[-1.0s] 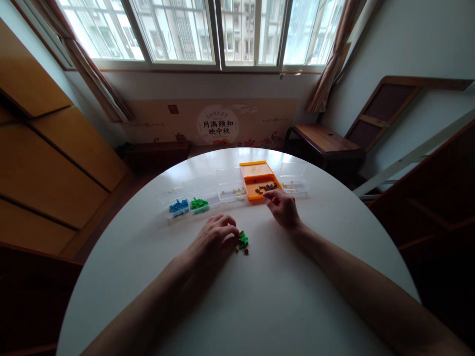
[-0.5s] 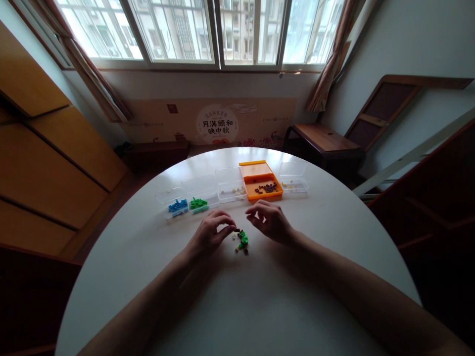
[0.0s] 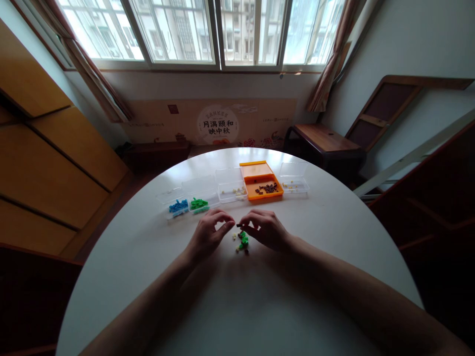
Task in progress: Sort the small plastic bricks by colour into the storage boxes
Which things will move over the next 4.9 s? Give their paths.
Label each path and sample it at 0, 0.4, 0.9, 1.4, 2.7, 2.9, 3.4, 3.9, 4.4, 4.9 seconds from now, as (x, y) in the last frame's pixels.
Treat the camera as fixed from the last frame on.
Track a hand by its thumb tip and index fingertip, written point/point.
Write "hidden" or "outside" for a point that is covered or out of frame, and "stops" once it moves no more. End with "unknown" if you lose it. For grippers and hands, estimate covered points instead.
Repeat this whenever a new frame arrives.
small brown brick: (238, 225) (276, 185) hidden hidden hidden hidden hidden hidden hidden hidden
small brown brick: hidden hidden hidden hidden (238, 225) (238, 226) (263, 195) (275, 184) hidden hidden
left hand: (234, 222)/(234, 225) (232, 221)/(231, 224) (233, 229)/(239, 226) (239, 236)/(240, 238) (238, 224)/(239, 228) (239, 225)/(240, 229) (233, 224)/(234, 222) (230, 227)/(234, 225) (236, 238)/(247, 232) (238, 236)/(241, 236)
right hand: (241, 227)/(241, 227) (276, 187)/(275, 186) (277, 187)/(275, 187) (273, 192)/(270, 191) (241, 229)/(239, 225) (240, 229)/(238, 229) (264, 196)/(261, 196) (275, 186)/(273, 183) (272, 191)/(269, 190) (270, 195)/(265, 193)

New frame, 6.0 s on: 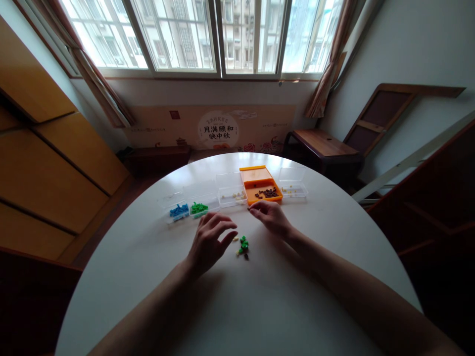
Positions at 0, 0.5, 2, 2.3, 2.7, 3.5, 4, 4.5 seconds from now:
small brown brick: (249, 209) (276, 188) hidden hidden hidden hidden hidden hidden
small cream brick: hidden hidden (235, 239) (235, 239) (236, 240) (238, 231) (241, 199) hidden
left hand: (237, 231)/(236, 229) (234, 230)/(233, 230) (227, 250)/(230, 245) (231, 247)/(231, 248) (235, 243)/(233, 245) (232, 226)/(231, 231) (222, 246)/(227, 242) (224, 248)/(228, 246)
right hand: (250, 210)/(248, 211) (277, 187)/(275, 188) (260, 208)/(257, 210) (256, 213)/(253, 215) (245, 230)/(243, 232) (238, 231)/(238, 233) (242, 200)/(241, 200) (239, 194)/(237, 193)

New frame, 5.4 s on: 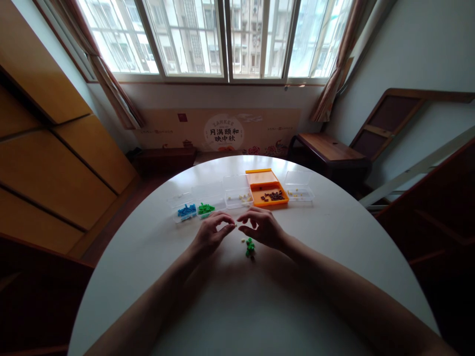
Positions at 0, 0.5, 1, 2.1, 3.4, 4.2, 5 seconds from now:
small cream brick: (237, 224) (239, 220) (248, 195) hidden hidden hidden hidden
small cream brick: (243, 241) (243, 241) (243, 241) (235, 219) hidden hidden hidden
left hand: (235, 224)/(235, 228) (235, 223)/(232, 227) (235, 235)/(234, 231) (235, 218)/(234, 223) (237, 235)/(241, 232) (241, 240)/(245, 242) (238, 224)/(239, 225)
right hand: (241, 228)/(238, 224) (240, 221)/(240, 222) (249, 195)/(248, 193) (239, 221)/(240, 219) (255, 198)/(252, 197) (253, 205)/(250, 206) (241, 228)/(241, 226)

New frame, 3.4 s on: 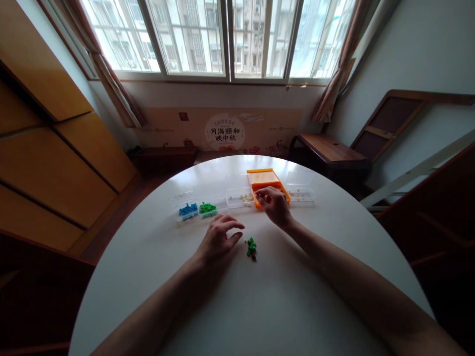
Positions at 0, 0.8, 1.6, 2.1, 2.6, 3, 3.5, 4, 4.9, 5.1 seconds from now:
small cream brick: hidden hidden (243, 223) (246, 214) (252, 187) hidden hidden hidden hidden hidden
small green brick: hidden hidden hidden hidden hidden hidden (250, 238) (244, 223) (213, 205) hidden
left hand: (241, 233)/(245, 230) (245, 238)/(249, 240) (242, 222)/(242, 223) (239, 218)/(240, 222) (239, 222)/(239, 227) (243, 235)/(255, 231) (247, 237)/(250, 239) (242, 223)/(241, 224) (214, 204)/(212, 207) (221, 208)/(221, 212)
right hand: (258, 196)/(255, 195) (257, 204)/(254, 204) (245, 226)/(245, 224) (248, 215)/(248, 220) (254, 188)/(252, 187) (259, 201)/(257, 202) (259, 210)/(256, 211) (249, 226)/(246, 226) (254, 229)/(249, 229) (258, 238)/(250, 239)

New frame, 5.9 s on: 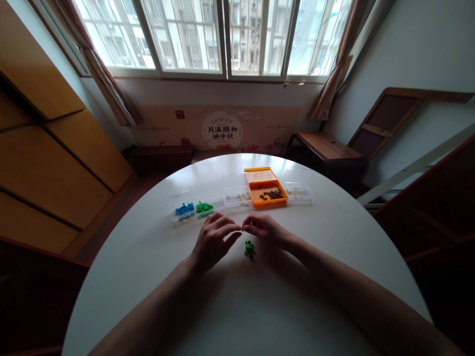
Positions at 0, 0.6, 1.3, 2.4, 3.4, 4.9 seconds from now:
small green brick: (243, 229) (219, 212) (209, 208) hidden hidden hidden
small green brick: hidden hidden hidden (245, 234) (206, 207) hidden
left hand: (241, 232)/(241, 231) (218, 211)/(218, 213) (209, 206)/(208, 207) (242, 236)/(243, 233) (206, 206)/(205, 205) (241, 238)/(246, 235)
right hand: (243, 229)/(244, 231) (246, 229)/(246, 230) (254, 237)/(248, 236) (248, 236)/(248, 236) (255, 244)/(250, 241) (246, 236)/(245, 236)

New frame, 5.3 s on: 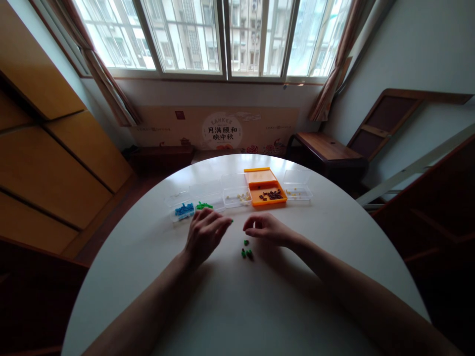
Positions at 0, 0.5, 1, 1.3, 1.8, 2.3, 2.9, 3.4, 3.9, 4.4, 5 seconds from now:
small green brick: (232, 221) (204, 207) hidden hidden hidden hidden hidden hidden hidden hidden hidden
small green brick: (249, 253) (249, 253) (249, 253) (247, 248) (246, 239) (244, 231) (218, 211) (210, 207) hidden hidden hidden
small green brick: (246, 242) (246, 242) (246, 242) (246, 242) (246, 242) (246, 242) (246, 242) (246, 242) (244, 238) (242, 233) (232, 222)
left hand: (229, 222)/(231, 222) (205, 206)/(203, 204) (216, 212)/(216, 211) (218, 213)/(219, 213) (221, 215)/(221, 216) (239, 238)/(243, 233) (217, 211)/(217, 212) (210, 208)/(210, 206) (220, 214)/(221, 214) (232, 228)/(234, 225) (230, 221)/(230, 224)
right hand: (246, 233)/(244, 233) (254, 251)/(249, 248) (255, 252)/(249, 252) (253, 254)/(249, 254) (251, 257)/(248, 257) (243, 232)/(244, 232) (245, 229)/(244, 227) (250, 245)/(244, 244) (251, 243)/(248, 249) (242, 233)/(243, 235) (244, 230)/(243, 230)

